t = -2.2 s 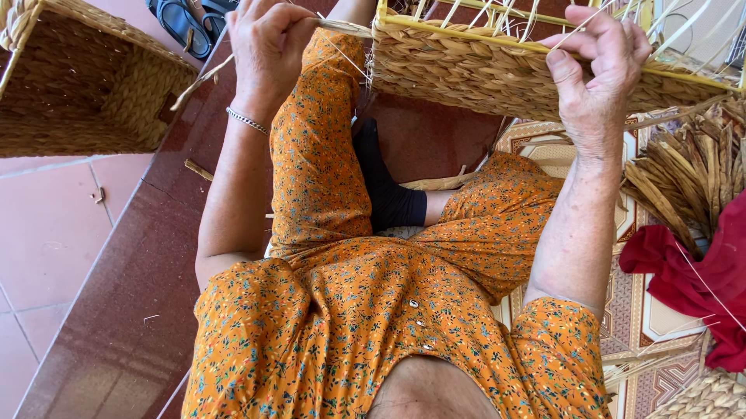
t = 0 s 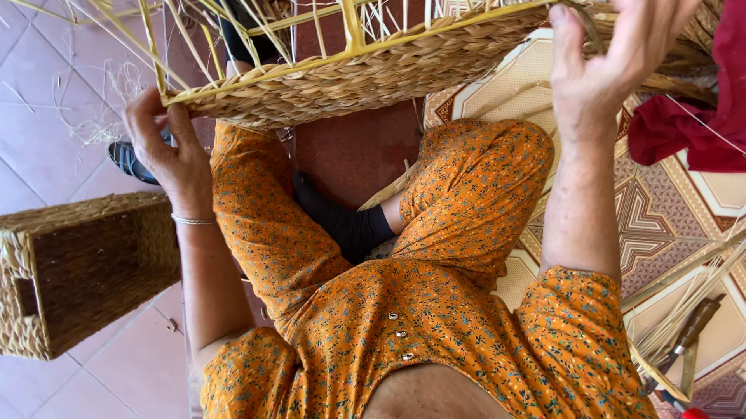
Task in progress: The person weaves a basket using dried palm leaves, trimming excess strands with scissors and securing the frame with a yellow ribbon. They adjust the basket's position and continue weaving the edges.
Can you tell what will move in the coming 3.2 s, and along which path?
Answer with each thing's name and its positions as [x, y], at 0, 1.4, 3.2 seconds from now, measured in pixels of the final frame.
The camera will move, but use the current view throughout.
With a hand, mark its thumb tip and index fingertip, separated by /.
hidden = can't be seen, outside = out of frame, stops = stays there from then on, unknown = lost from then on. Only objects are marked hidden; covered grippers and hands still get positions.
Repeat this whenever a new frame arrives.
left hand: [174, 104]/[160, 91] [360, 140]/[375, 119] [192, 51]/[147, 29]
right hand: [549, 10]/outside [512, 55]/[531, 50] [522, 21]/[517, 20]

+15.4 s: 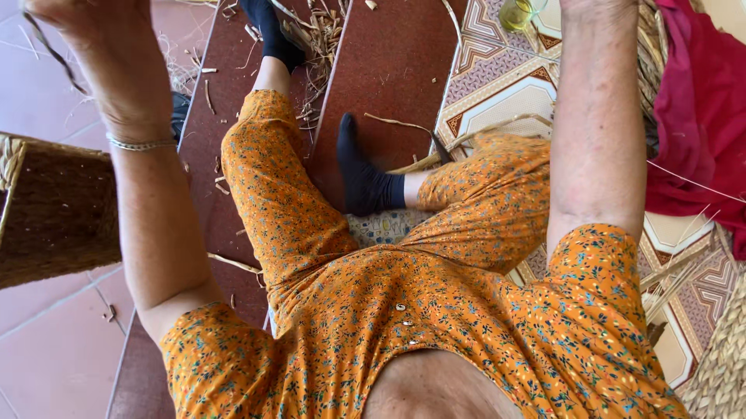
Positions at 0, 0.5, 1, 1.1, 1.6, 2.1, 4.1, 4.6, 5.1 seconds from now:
partly woven basket with yellow frame: hidden [316, 41] [338, 87] [348, 97] [395, 82] [360, 92] [300, 82] [308, 76] [314, 100]
black-handled scissors: hidden hidden hidden hidden hidden hidden [488, 187] [491, 173] [518, 198]
twisted leaf strand end: hidden hidden hidden hidden [211, 170] [133, 192] hidden hidden [196, 211]

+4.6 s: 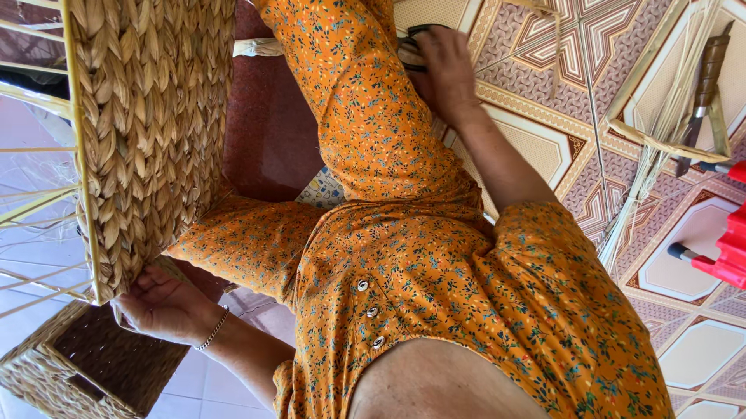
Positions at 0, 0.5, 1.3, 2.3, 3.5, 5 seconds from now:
partly woven basket with yellow frame: [140, 128] [152, 157] [104, 178] [86, 174] [95, 173] [113, 209]
black-handled scissors: [410, 49] [457, 53] [262, 226] [224, 220] [240, 195] [261, 143]
twisted leaf strand end: hidden [146, 333] [140, 345] [148, 319] [132, 293] hidden
left hand: [117, 295]/[122, 279] [103, 291]/[108, 261] [132, 294]/[141, 286] [146, 283]/[157, 279] [136, 275]/[146, 267] unknown
right hand: [428, 64]/[425, 40] [473, 66]/[478, 41] [245, 293]/[238, 244] [207, 293]/[209, 244] [207, 267]/[227, 214] [276, 186]/[238, 170]

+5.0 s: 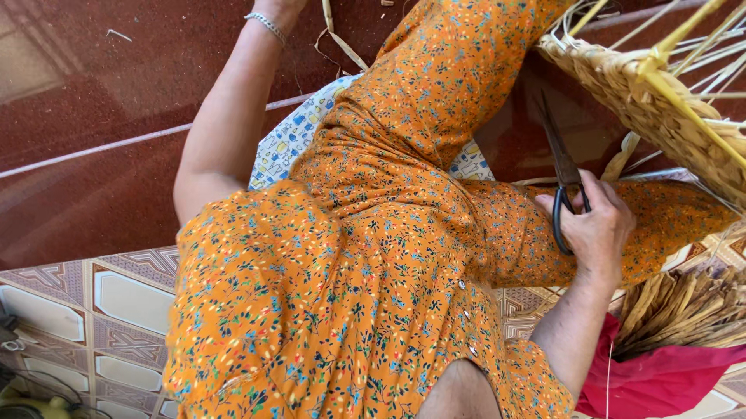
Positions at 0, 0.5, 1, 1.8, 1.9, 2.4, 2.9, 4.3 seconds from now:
black-handled scissors: [567, 177] [538, 167] [537, 150] [535, 121] stops
long flat dried leaf strip: hidden hidden hidden [633, 321] [617, 338] [667, 404] [617, 288] [661, 207]
right hand: [541, 203]/[576, 176] [527, 184]/[561, 147] [529, 150]/[552, 127] [650, 414]/[642, 398] outside/[640, 417] [664, 416]/[677, 418] [657, 371]/[656, 365] [710, 226]/[712, 197]

